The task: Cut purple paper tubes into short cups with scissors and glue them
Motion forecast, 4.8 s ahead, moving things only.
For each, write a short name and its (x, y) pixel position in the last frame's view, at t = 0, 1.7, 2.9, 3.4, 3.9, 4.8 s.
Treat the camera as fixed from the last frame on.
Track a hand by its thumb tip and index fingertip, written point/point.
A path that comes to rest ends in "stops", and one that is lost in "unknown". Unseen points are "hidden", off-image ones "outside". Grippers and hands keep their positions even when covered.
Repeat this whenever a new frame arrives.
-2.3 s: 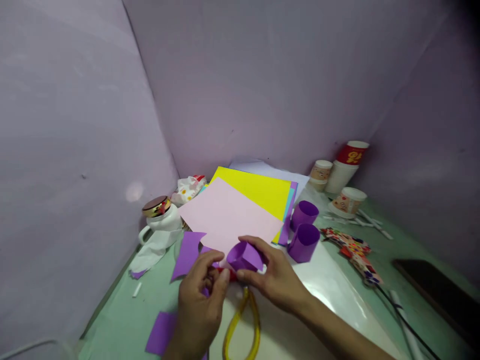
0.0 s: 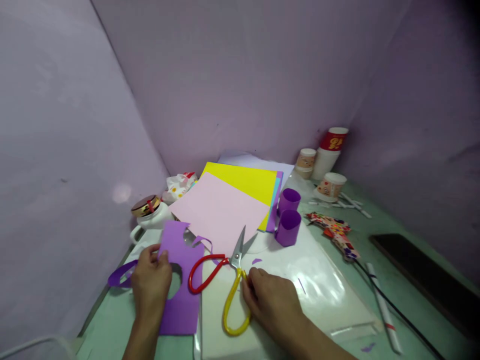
purple sheet with cutouts: (181, 277) (137, 271) (224, 246) (215, 285) (202, 262) (265, 283)
left hand: (165, 250)/(161, 245) (156, 270)/(152, 271) (233, 274)/(225, 267) (243, 318)/(235, 264) (225, 272)/(219, 265) (258, 312)/(247, 345)
right hand: (249, 280)/(250, 287) (243, 277)/(239, 256) (252, 265)/(251, 272) (266, 279)/(259, 284) (273, 267)/(272, 277) (294, 266)/(288, 261)

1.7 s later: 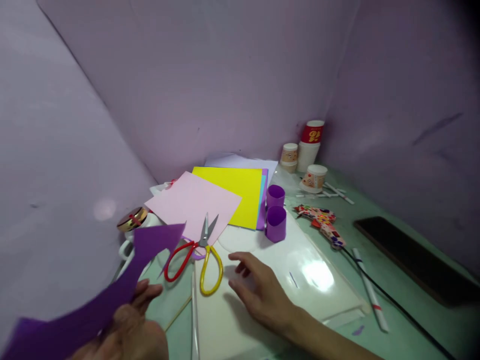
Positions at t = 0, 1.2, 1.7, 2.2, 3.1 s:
purple sheet with cutouts: (113, 295) (210, 253) (200, 295) (189, 272) (254, 284)
left hand: (140, 289)/(137, 289) (221, 280)/(215, 274) (229, 325)/(223, 269) (213, 279)/(208, 272) (248, 315)/(239, 351)
right hand: (233, 281)/(228, 260) (239, 268)/(239, 275) (252, 280)/(246, 287) (260, 267)/(258, 277) (282, 263)/(276, 259)

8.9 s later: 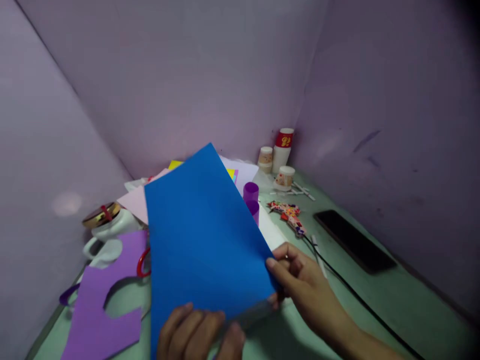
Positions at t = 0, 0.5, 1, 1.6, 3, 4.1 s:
blue paper sheet: (204, 245) (213, 265) (214, 254) (215, 246) (211, 252) (208, 242)
right hand: (263, 255)/(274, 262) (260, 280)/(268, 284) (256, 313)/(246, 300) (256, 287)/(252, 289) (248, 301)/(230, 293) (237, 283)/(222, 275)

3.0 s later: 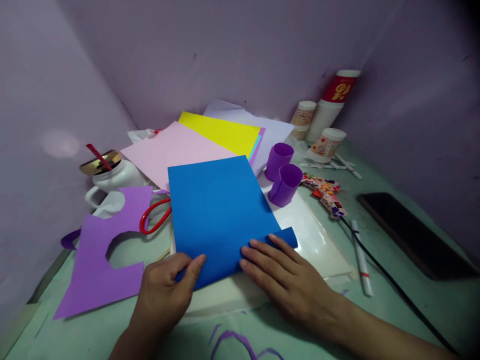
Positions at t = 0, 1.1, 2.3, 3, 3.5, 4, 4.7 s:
blue paper sheet: (221, 218) (218, 207) (224, 215) (224, 217) (224, 216) (225, 216) (230, 213)
left hand: (200, 256)/(191, 280) (215, 260)/(222, 250) (219, 262)/(225, 252) (216, 272)/(215, 254) (206, 255)/(206, 255) (198, 239)/(187, 246) (199, 245)/(196, 246)
right hand: (264, 281)/(240, 267) (248, 256)/(232, 245) (261, 249)/(261, 244) (265, 256)/(262, 243) (263, 238)/(264, 237) (260, 226)/(272, 229) (265, 227)/(276, 231)

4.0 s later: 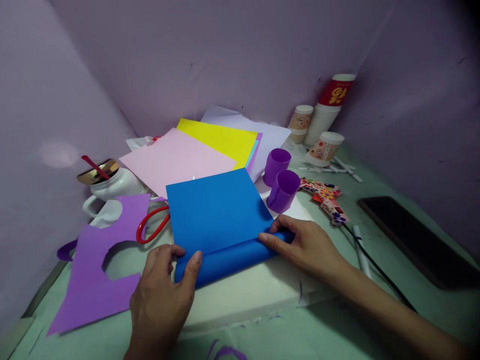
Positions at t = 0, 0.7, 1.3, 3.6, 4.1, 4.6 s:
left hand: (195, 249)/(184, 256) (196, 256)/(193, 256) (192, 269)/(187, 272) (246, 267)/(269, 244) unknown
right hand: (259, 234)/(271, 237) (263, 235)/(275, 239) (263, 246)/(270, 238) (281, 251)/(274, 246) (295, 231)/(280, 229) (282, 244)/(279, 242)

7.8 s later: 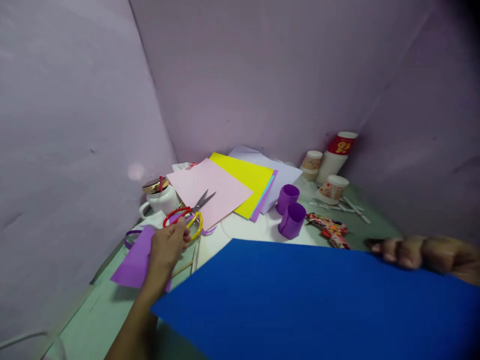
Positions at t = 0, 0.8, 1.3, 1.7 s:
left hand: (185, 216)/(189, 232) (252, 313)/(260, 281) (224, 278)/(218, 292) (222, 264)/(203, 284)

